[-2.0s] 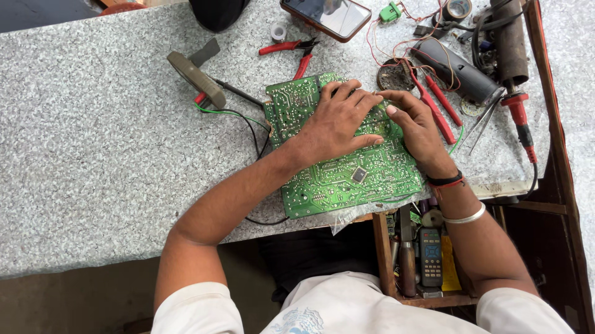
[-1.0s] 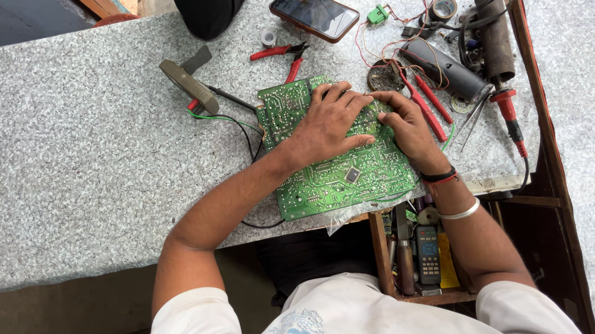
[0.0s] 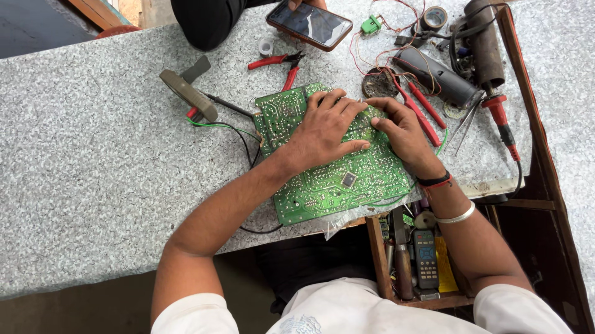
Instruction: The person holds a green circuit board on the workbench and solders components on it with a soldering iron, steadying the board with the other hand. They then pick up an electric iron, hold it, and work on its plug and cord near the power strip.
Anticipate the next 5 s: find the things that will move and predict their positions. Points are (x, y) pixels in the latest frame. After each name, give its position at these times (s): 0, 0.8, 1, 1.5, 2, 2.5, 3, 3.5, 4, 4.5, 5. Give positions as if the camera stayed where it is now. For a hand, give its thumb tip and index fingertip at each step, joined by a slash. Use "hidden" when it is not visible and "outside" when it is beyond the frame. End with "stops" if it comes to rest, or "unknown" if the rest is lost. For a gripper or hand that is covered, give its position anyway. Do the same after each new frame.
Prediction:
right hand: (374, 122)/(366, 105) (373, 110)/(368, 121) (369, 112)/(370, 126) (369, 113)/(368, 121) (368, 114)/(368, 121) (368, 114)/(366, 126) (370, 112)/(371, 124) (370, 112)/(368, 120) (387, 106)/(375, 109) (381, 115)/(372, 112) (377, 117)/(369, 114)

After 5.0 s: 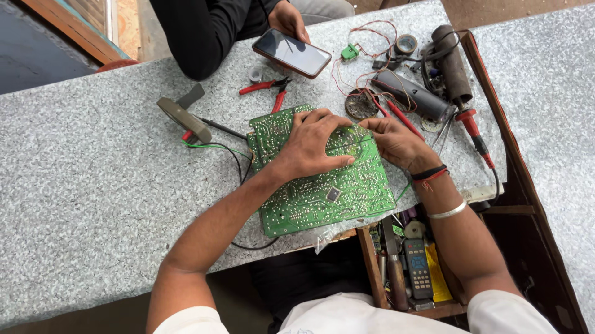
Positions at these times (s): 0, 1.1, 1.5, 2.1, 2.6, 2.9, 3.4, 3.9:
left hand: (350, 163)/(348, 123) (354, 166)/(352, 125) (353, 170)/(351, 127) (356, 173)/(353, 129) (356, 175)/(352, 130) (349, 173)/(347, 131) stops
right hand: (363, 135)/(355, 132) (394, 108)/(388, 106) (400, 45)/(385, 46) (431, 45)/(379, 34) (437, 52)/(377, 35) (357, 94)/(387, 26) (358, 88)/(374, 26) (361, 84)/(366, 30)

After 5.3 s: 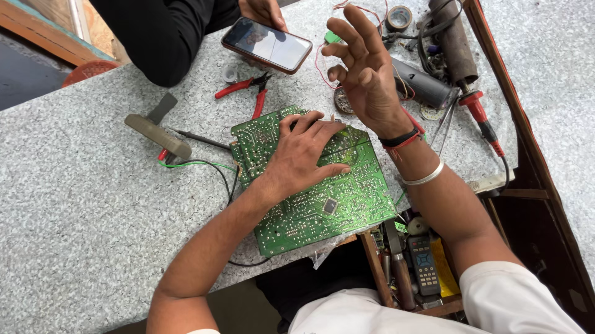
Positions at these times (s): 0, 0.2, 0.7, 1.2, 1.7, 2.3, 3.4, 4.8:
left hand: (351, 174)/(341, 125) (350, 174)/(341, 125) (350, 177)/(327, 98) (352, 174)/(334, 98) (356, 176)/(337, 95) (358, 171)/(344, 95) (348, 158)/(342, 113) unknown
right hand: (369, 80)/(351, 16) (370, 78)/(351, 12) (357, 85)/(351, 9) (361, 83)/(346, 14) (358, 100)/(316, 35) (381, 75)/(329, 20) (393, 78)/(366, 69) unknown

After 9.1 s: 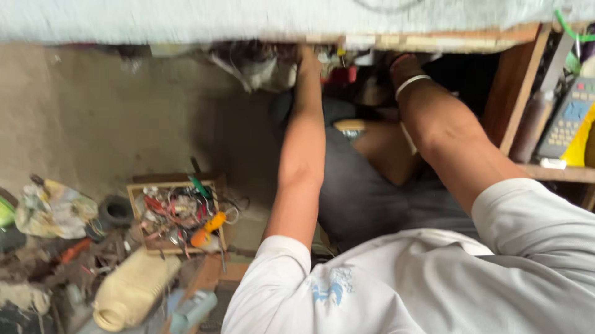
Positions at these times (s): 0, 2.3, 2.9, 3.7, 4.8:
orange electric iron: hidden hidden (402, 69) (385, 107) (255, 199)
right hand: (385, 20)/(383, 26) (544, 258)/(538, 266) outside (446, 90)/(428, 85) (445, 97)/(437, 124)

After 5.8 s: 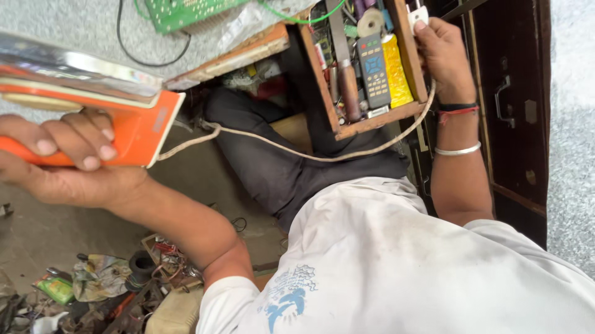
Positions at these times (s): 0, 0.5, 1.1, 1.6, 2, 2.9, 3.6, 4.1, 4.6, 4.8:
orange electric iron: (84, 109) (105, 74) (137, 47) (153, 94) (153, 102) (225, 56) (206, 67) (111, 76) (126, 116) (122, 128)
white plug with braided cord: (418, 18) (413, 15) (416, 5) outside outside (285, 24) (285, 24) (357, 21) (268, 88) (254, 93)
left hand: outside/(56, 157) (5, 114)/(79, 121) (29, 77)/(99, 87) (50, 118)/(109, 121) (68, 118)/(116, 123) (198, 64)/(210, 38) (189, 58)/(208, 59) (49, 97)/(88, 97) (50, 127)/(89, 128) (55, 138)/(92, 139)
right hand: (421, 18)/(412, 29) (412, 21)/(403, 32) (419, 10)/(410, 26) (434, 3)/(424, 19) outside/(448, 14) (236, 126)/(236, 7) (201, 122)/(167, 25) (355, 39)/(369, 7) (287, 81)/(279, 84) (270, 83)/(257, 93)

